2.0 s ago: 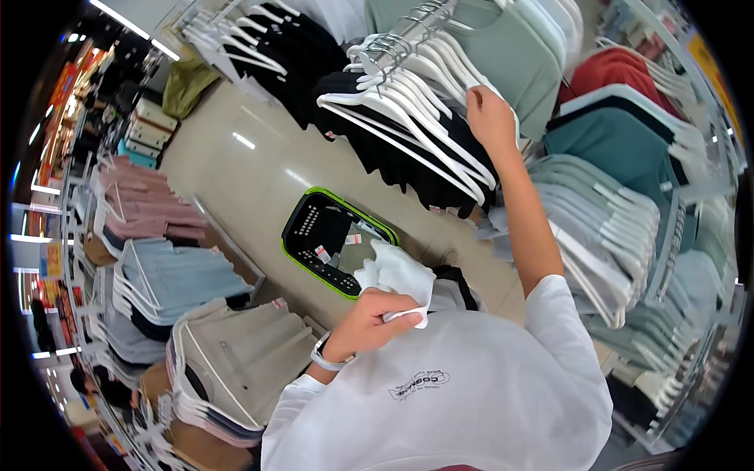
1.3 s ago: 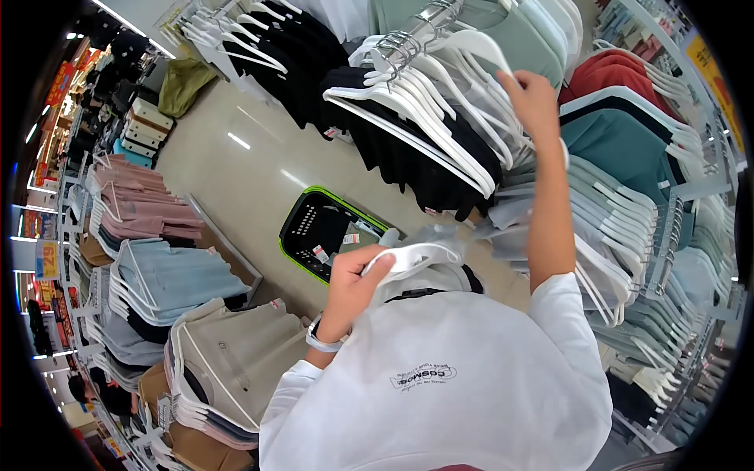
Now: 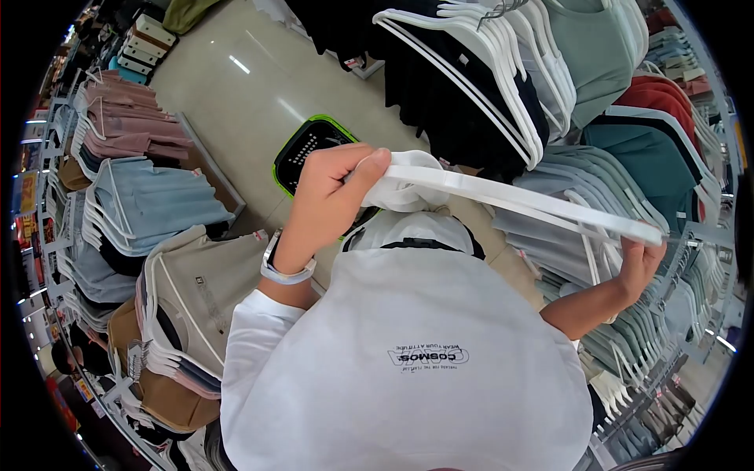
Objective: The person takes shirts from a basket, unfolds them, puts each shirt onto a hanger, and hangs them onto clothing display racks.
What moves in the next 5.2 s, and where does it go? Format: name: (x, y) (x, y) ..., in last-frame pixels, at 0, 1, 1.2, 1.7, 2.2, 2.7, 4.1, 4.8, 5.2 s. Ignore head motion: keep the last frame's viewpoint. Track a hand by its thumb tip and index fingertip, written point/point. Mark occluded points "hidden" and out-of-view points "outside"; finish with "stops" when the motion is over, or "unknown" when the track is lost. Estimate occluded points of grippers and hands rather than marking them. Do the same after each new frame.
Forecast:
white T-shirt: (406, 188) (449, 205) (446, 194) (373, 183) (412, 197) (427, 202) (475, 203) (543, 258) (566, 267)
white plastic hanger: (530, 203) (479, 162) (474, 147) (398, 109) (388, 161) (402, 183) (517, 167) (586, 266) (613, 241)
left hand: (386, 156)/(382, 170) (460, 179)/(428, 182) (450, 165)/(415, 167) (346, 138)/(319, 150) (309, 150)/(305, 147) (344, 183)/(322, 168) (379, 136)/(371, 139) (527, 131)/(584, 117) (503, 114)/(533, 92)
right hand: (635, 241)/(629, 232) (500, 182)/(513, 175) (484, 206)/(502, 181) (428, 220)/(426, 198) (558, 165)/(517, 155) (516, 225)/(530, 182) (551, 232)/(566, 231) (579, 337)/(589, 334) (602, 311)/(606, 312)

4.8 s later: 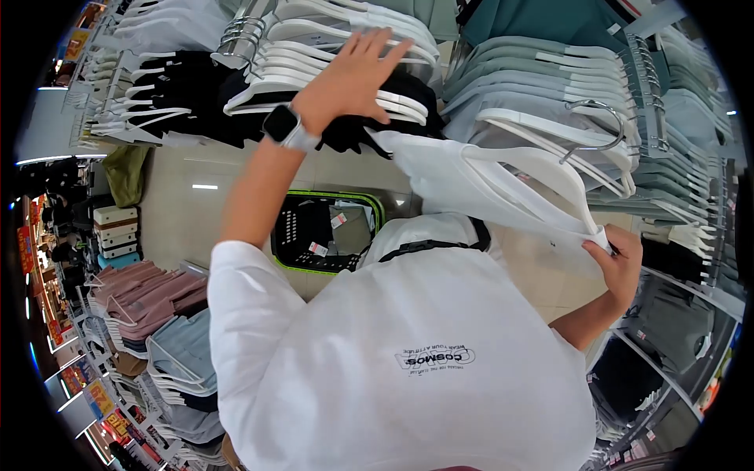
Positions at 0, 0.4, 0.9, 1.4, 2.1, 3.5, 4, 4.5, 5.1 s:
white T-shirt: (489, 198) (526, 186) (472, 121) (397, 71) hidden hidden hidden hidden hidden
white plastic hanger: (542, 171) (556, 121) (411, 23) (316, 31) hidden hidden hidden hidden hidden
olive green T-shirt: (350, 230) (350, 230) (350, 230) (350, 230) (350, 230) (332, 230) (290, 248) (282, 258) (272, 305)
left hand: (385, 101)/(411, 41) (360, 104)/(367, 61) (373, 116)/(373, 69) (372, 124)/(371, 84) (361, 269)/(359, 265) (339, 241)/(342, 234) (297, 257)/(307, 253) (281, 273)/(288, 273) (276, 334)/(276, 317)
right hand: (584, 250)/(594, 239) (597, 202)/(604, 198) (496, 79)/(504, 71) (369, 55)/(379, 48) (360, 249)/(365, 248) (340, 252)/(343, 248) (296, 248)/(299, 245) (284, 255)/(288, 254) (275, 319)/(277, 312)

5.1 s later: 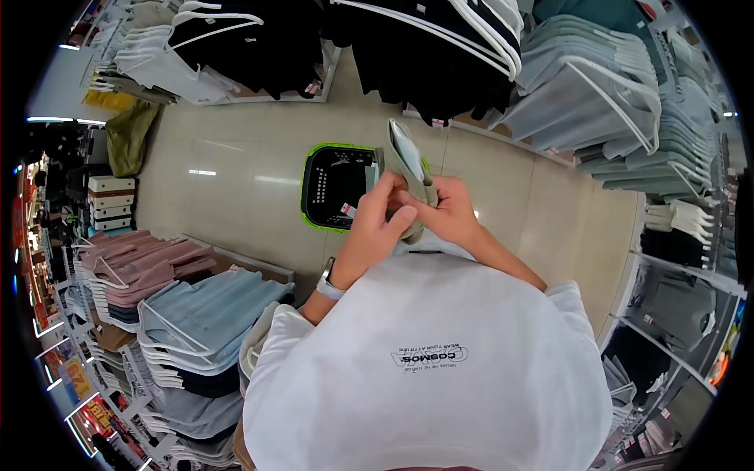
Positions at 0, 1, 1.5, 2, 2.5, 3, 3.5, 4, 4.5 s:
olive green T-shirt: (409, 177) (419, 195) (409, 147) (291, 180) (243, 204) (184, 189) (123, 174) (107, 151) (101, 126)
left hand: (420, 209)/(418, 189) (318, 160)/(318, 160) (302, 122)/(305, 122) (288, 206)/(283, 188) (256, 202)/(260, 194) (189, 196)/(188, 189) (127, 187)/(128, 182) (106, 173)/(105, 173) (94, 135)/(94, 141)
right hand: (407, 199)/(406, 194) (494, 176)/(517, 169) (505, 99)/(519, 107) (351, 237)/(366, 222) (285, 227)/(304, 224) (226, 185)/(234, 185) (134, 156)/(137, 154) (115, 136)/(118, 134) (108, 109)/(111, 104)

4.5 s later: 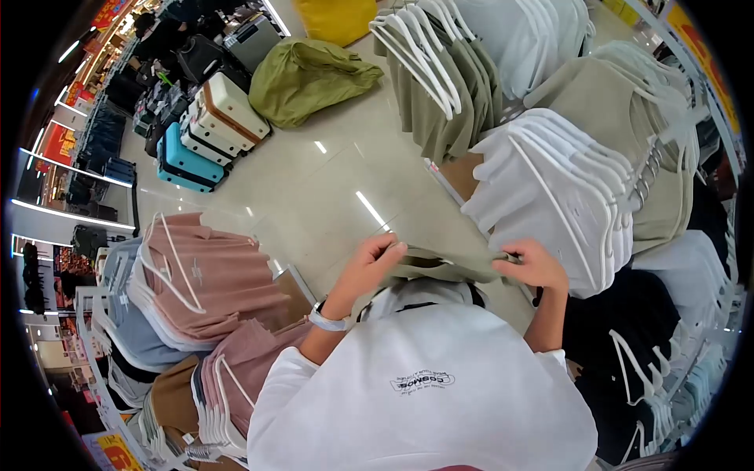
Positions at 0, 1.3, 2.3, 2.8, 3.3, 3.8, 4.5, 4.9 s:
olive green T-shirt: (445, 264) (385, 67) (385, 102) (402, 150) (390, 150) (396, 164) (389, 158) (396, 132)
white plastic hanger: (430, 49) (481, 88) (465, 221) (453, 188) (449, 143) (407, 166) (387, 168) (401, 158)
left hand: (406, 249)/(392, 261) (376, 68)/(367, 74) (370, 95)/(377, 98) (406, 134)/(403, 126) (393, 102)/(387, 98) (376, 99)/(373, 99) (358, 105)/(354, 101) (363, 112)/(373, 96)
right hand: (499, 266)/(513, 265) (467, 42)/(474, 48) (477, 177)/(490, 186) (449, 148)/(467, 147) (403, 200)/(418, 199) (504, 238)/(484, 214) (441, 224)/(449, 197) (447, 186)/(455, 176)

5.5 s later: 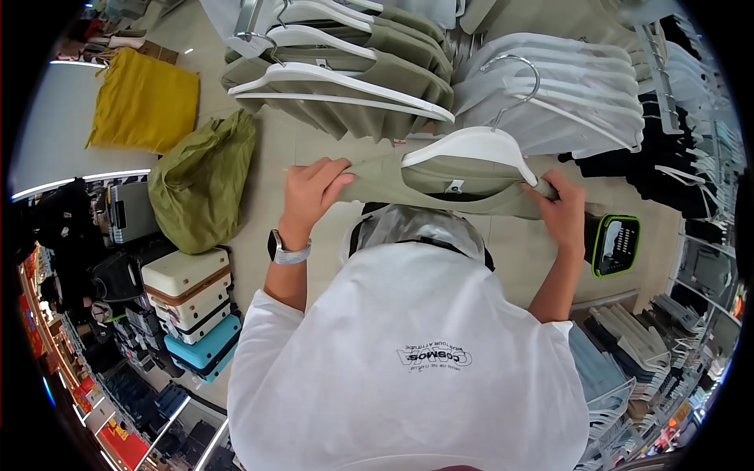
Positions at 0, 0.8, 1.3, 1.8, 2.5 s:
olive green T-shirt: (442, 191) (512, 188) (376, 96) (327, 111) (360, 120)
white plastic hanger: (474, 145) (532, 153) (392, 61) (349, 66) (312, 69)
white plastic hanger: (320, 79) (331, 110) (328, 115) (321, 88) (321, 88)
left hand: (356, 179)/(345, 167) (309, 98)/(290, 92) (295, 105)/(283, 103) (233, 92)/(229, 87) (229, 120)/(229, 117)
right hand: (529, 191)/(548, 186) (579, 213)/(593, 212) (434, 103)/(451, 95) (389, 96)/(396, 88) (479, 128)/(480, 126)

